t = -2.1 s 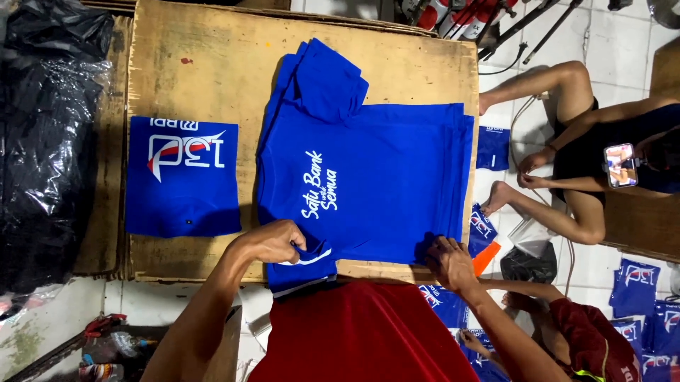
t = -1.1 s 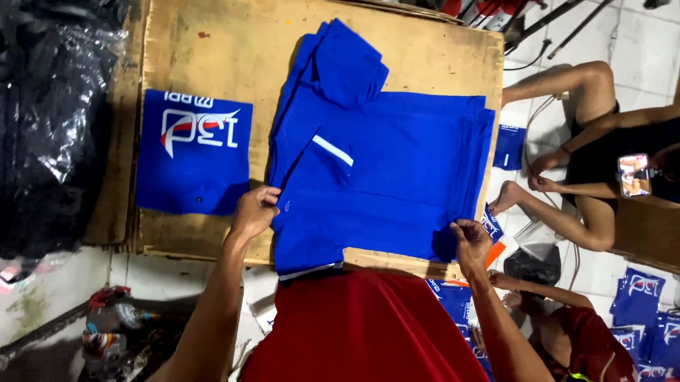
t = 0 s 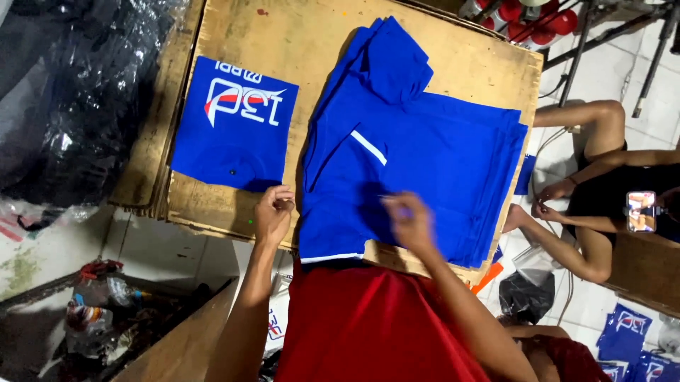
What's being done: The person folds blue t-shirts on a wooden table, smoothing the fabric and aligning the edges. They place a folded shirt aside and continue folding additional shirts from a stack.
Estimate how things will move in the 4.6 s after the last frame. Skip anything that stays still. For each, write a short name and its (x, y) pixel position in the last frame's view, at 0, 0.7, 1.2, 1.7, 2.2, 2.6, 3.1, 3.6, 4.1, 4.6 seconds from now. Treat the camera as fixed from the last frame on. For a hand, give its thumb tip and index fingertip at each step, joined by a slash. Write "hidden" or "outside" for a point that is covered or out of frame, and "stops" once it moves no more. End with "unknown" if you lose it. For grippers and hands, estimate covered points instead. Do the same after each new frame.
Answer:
blue printed t-shirt: (404, 157) (413, 155) (405, 160) (414, 156) (413, 157) (411, 153) (414, 152) (415, 154) (421, 147) (417, 148)
left hand: (291, 204)/(290, 189) (307, 191)/(305, 179) (310, 189)/(304, 177) (310, 188)/(303, 177) (311, 192)/(305, 179) (310, 192)/(306, 181) (358, 99)/(347, 85) (381, 58)/(366, 57) (393, 58)/(392, 45) (371, 93)/(377, 81)
right hand: (398, 217)/(397, 206) (489, 226)/(493, 218) (514, 266)/(524, 260) (473, 225)/(477, 213) (474, 232)/(480, 232) (475, 231)/(476, 226) (497, 151)/(501, 143) (495, 140)/(497, 133) (500, 136)/(502, 130) (502, 143)/(503, 137)

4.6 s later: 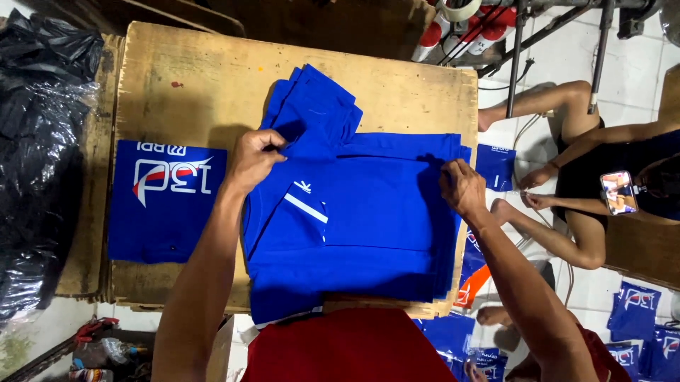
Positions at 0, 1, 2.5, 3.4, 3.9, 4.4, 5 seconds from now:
blue printed t-shirt: (351, 199) (354, 210) (349, 206) (355, 203) (357, 215) (357, 215) (332, 219)
left hand: (286, 160)/(288, 150) (266, 197)/(268, 184) (281, 191)/(261, 166) (262, 156)/(260, 145) (367, 227)/(356, 204) (434, 268)/(427, 257) (313, 250)/(314, 244)
right hand: (443, 175)/(442, 169) (424, 210)/(425, 194) (309, 241)/(309, 209) (431, 186)/(435, 181) (425, 204)/(430, 185) (437, 196)/(443, 188) (318, 182)/(325, 176)

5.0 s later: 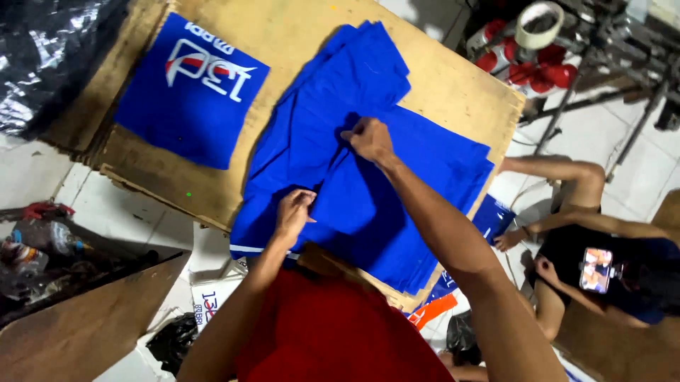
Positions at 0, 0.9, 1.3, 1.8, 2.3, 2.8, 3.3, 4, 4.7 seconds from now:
blue printed t-shirt: (345, 175) (344, 168) (340, 165) (341, 168) (341, 170) (341, 170) (337, 168) (329, 114) (363, 186)
left hand: (314, 197)/(316, 194) (323, 189)/(317, 171) (338, 185)/(320, 158) (330, 205)/(314, 180) (308, 199)/(296, 195) (312, 202)/(304, 201) (303, 198)/(289, 198) (296, 173)/(266, 155) (324, 184)/(316, 176)
right hand: (348, 132)/(355, 132) (359, 130)/(363, 120) (344, 141)/(344, 121) (347, 138)/(346, 115) (350, 133)/(350, 118) (349, 133)/(344, 122) (349, 126)/(349, 112) (392, 123)/(397, 113) (408, 189)/(415, 184)

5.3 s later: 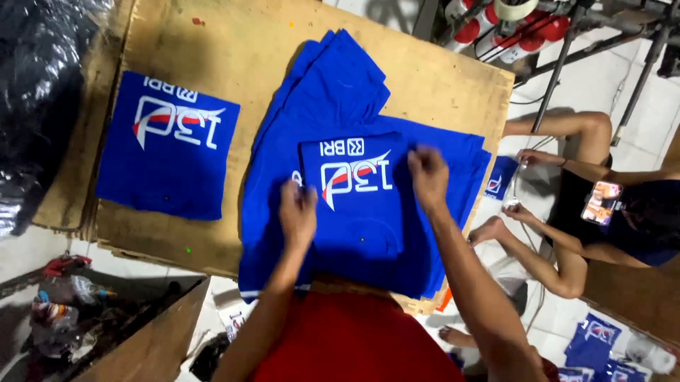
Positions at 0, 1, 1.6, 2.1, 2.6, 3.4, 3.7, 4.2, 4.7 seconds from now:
blue printed t-shirt: (356, 199) (355, 190) (354, 190) (357, 191) (354, 187) (259, 173) (196, 144) (206, 143) (164, 144)
left hand: (313, 191)/(299, 184) (300, 138)/(298, 132) (331, 215)/(319, 194) (352, 169)/(328, 144) (312, 192)/(295, 177) (198, 187)/(187, 172) (127, 149)/(119, 149) (138, 148)/(136, 141) (152, 166)/(119, 139)
right hand: (409, 159)/(413, 159) (399, 128)/(405, 123) (370, 215)/(383, 186) (358, 173)/(371, 140) (395, 177)/(410, 156) (292, 205)/(309, 165) (208, 166)/(228, 134) (219, 156)/(234, 134) (225, 206)/(237, 188)

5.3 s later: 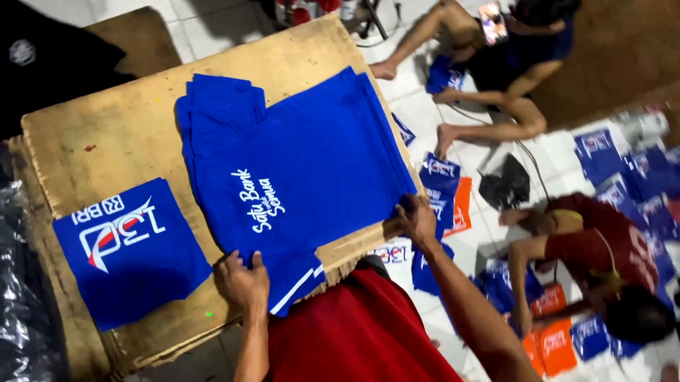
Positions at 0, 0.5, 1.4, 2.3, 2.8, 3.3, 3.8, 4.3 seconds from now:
blue printed t-shirt: (300, 175) (300, 173) (303, 174) (301, 176) (262, 83) (301, 169) (308, 178) (310, 183)
left hand: (257, 255)/(238, 252) (244, 253)/(238, 262) (245, 255)/(246, 266) (242, 258)/(244, 262) (92, 112)/(107, 127) (244, 252)/(247, 257) (278, 274)/(271, 275) (211, 178)/(207, 178)
right hand: (395, 206)/(403, 199) (397, 208)/(405, 204) (394, 207)/(401, 208) (393, 210)/(401, 212) (401, 30)/(407, 7) (401, 187)/(401, 171) (406, 203)/(401, 189) (346, 104)/(339, 85)

